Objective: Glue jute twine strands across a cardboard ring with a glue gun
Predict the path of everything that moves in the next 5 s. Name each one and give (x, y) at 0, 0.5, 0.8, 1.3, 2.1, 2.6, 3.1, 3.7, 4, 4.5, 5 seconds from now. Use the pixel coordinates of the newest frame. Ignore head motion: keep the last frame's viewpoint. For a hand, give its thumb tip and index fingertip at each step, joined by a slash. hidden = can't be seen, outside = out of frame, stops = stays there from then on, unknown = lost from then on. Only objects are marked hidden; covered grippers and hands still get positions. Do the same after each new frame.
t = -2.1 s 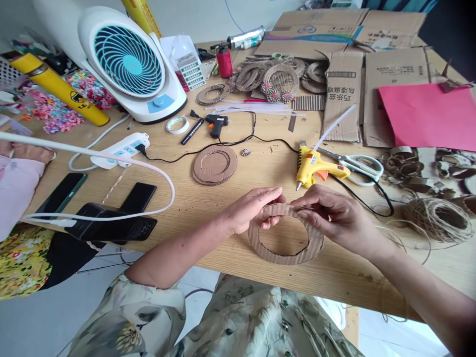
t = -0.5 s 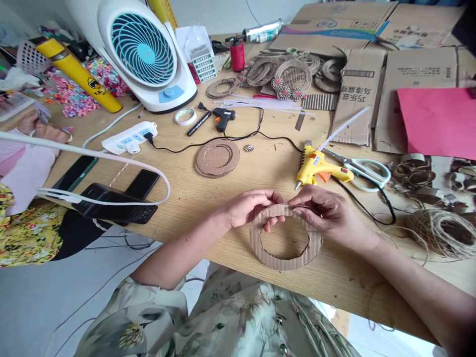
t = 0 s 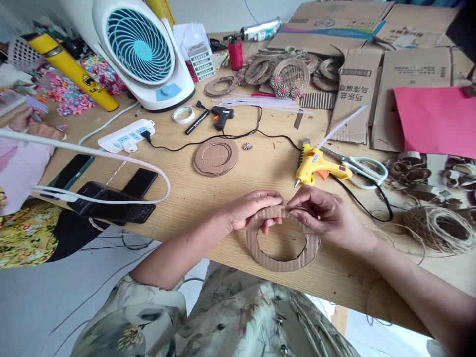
yellow hot glue gun: (316, 165) (316, 165) (316, 165) (316, 165) (316, 165) (317, 166) (327, 158) (319, 167) stops
jute twine strand: (379, 231) (383, 232) (384, 232) (391, 235) (300, 203) (331, 220) (341, 226) stops
left hand: (286, 200)/(280, 208) (285, 197)/(281, 205) (282, 196)/(282, 205) (283, 195)/(283, 205) (290, 220)/(295, 206) (290, 221)/(298, 211) (291, 224)/(294, 213) (289, 226)/(291, 213) stops
right hand: (292, 214)/(288, 210) (294, 212)/(296, 205) (295, 212)/(297, 205) (297, 212)/(296, 202) (303, 203)/(305, 201) (319, 180)/(327, 159) (327, 174)/(334, 154) (324, 184)/(329, 158) stops

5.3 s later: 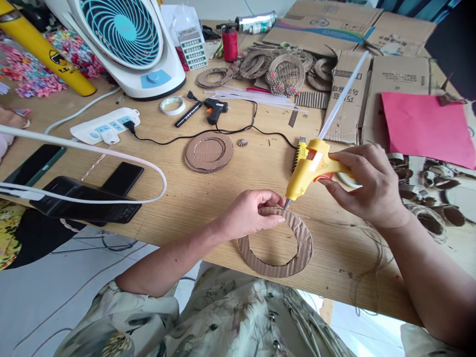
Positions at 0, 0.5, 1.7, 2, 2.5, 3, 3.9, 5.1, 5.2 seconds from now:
yellow hot glue gun: (315, 165) (316, 165) (318, 163) (317, 163) (324, 155) (308, 163) stops
jute twine strand: (335, 223) (335, 223) (335, 223) (335, 224) (329, 222) (329, 224) (290, 206) (288, 203) (287, 201)
left hand: (284, 222)/(285, 210) (283, 221)/(284, 209) (282, 220)/(284, 208) (282, 220)/(284, 208) (281, 214)/(284, 201) (284, 215)/(283, 194) (285, 214)/(282, 187) (286, 205)/(278, 183) (286, 202)/(277, 182)
right hand: (320, 182)/(326, 156) (320, 181)/(328, 157) (321, 180)/(330, 155) (321, 180)/(330, 156) (326, 173)/(335, 148) (309, 179)/(318, 157) (298, 209)/(291, 210) (296, 213)/(288, 207) (296, 212)/(288, 205)

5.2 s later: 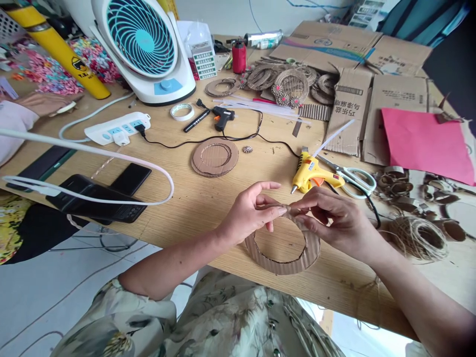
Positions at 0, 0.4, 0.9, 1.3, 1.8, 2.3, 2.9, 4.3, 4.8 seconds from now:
corrugated cardboard ring: (282, 241) (283, 239) (284, 244) (286, 244) (288, 245) (289, 248) (283, 249) stops
yellow hot glue gun: (312, 172) (312, 172) (312, 172) (312, 172) (312, 172) (312, 172) (312, 172) (324, 168) (321, 170)
jute twine strand: (291, 208) (291, 210) (289, 213) (290, 214) (294, 211) (291, 214) (304, 213) (343, 242) (343, 242)
left hand: (290, 209)/(281, 189) (281, 193)/(283, 212) (289, 208)/(281, 217) (294, 208)/(282, 216) (290, 206)/(282, 213) (293, 207)/(283, 216) (295, 222)/(301, 216) (292, 228)/(290, 216) (291, 228)/(291, 217)
right hand: (299, 219)/(291, 212) (299, 219)/(290, 213) (299, 223)/(289, 217) (300, 221)/(291, 217) (302, 218)/(293, 214) (300, 221)/(290, 215) (299, 209)/(302, 205) (327, 187)/(337, 159) (325, 189)/(337, 160)

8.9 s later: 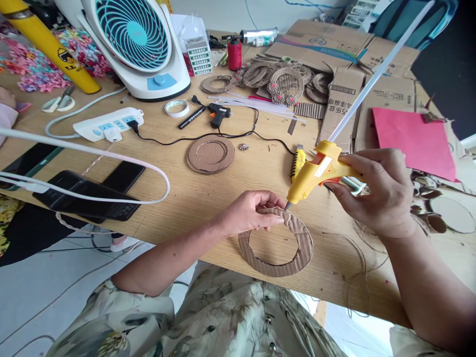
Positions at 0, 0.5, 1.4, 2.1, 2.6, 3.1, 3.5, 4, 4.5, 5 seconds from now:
corrugated cardboard ring: (276, 242) (276, 243) (275, 243) (276, 248) (275, 246) (274, 246) (274, 245) (275, 243) (282, 234) (287, 245)
yellow hot glue gun: (322, 168) (323, 166) (327, 160) (306, 163) stops
jute twine strand: (335, 234) (335, 235) (335, 235) (332, 235) (292, 213) (290, 212) (290, 212) (290, 211) (289, 204) (286, 210)
left hand: (286, 222)/(285, 211) (287, 223)/(285, 211) (286, 223)/(280, 203) (293, 230)/(279, 216) (291, 223)/(280, 217) (289, 221)/(277, 218) (292, 219)/(278, 217) (290, 215)/(278, 214) (285, 195)/(274, 206) (289, 208)/(275, 215)
right hand: (327, 184)/(339, 158) (324, 185)/(338, 157) (327, 179)/(341, 152) (308, 172)/(317, 158) (295, 213)/(283, 211) (295, 214)/(292, 217) (295, 215)/(291, 218) (295, 214)/(291, 217) (297, 213)/(286, 207) (295, 221)/(283, 216)

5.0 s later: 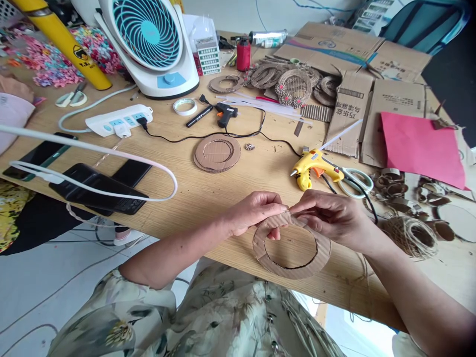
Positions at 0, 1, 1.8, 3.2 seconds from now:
corrugated cardboard ring: (292, 245) (291, 244) (293, 245) (273, 229)
jute twine strand: (292, 210) (296, 209) (297, 207) (282, 199)
left hand: (295, 208)/(281, 215) (295, 205)/(283, 215) (294, 205)/(284, 213) (284, 205)/(274, 206)
right hand: (300, 221)/(289, 216) (300, 221)/(297, 212) (301, 219)/(299, 210) (294, 211)/(289, 199)

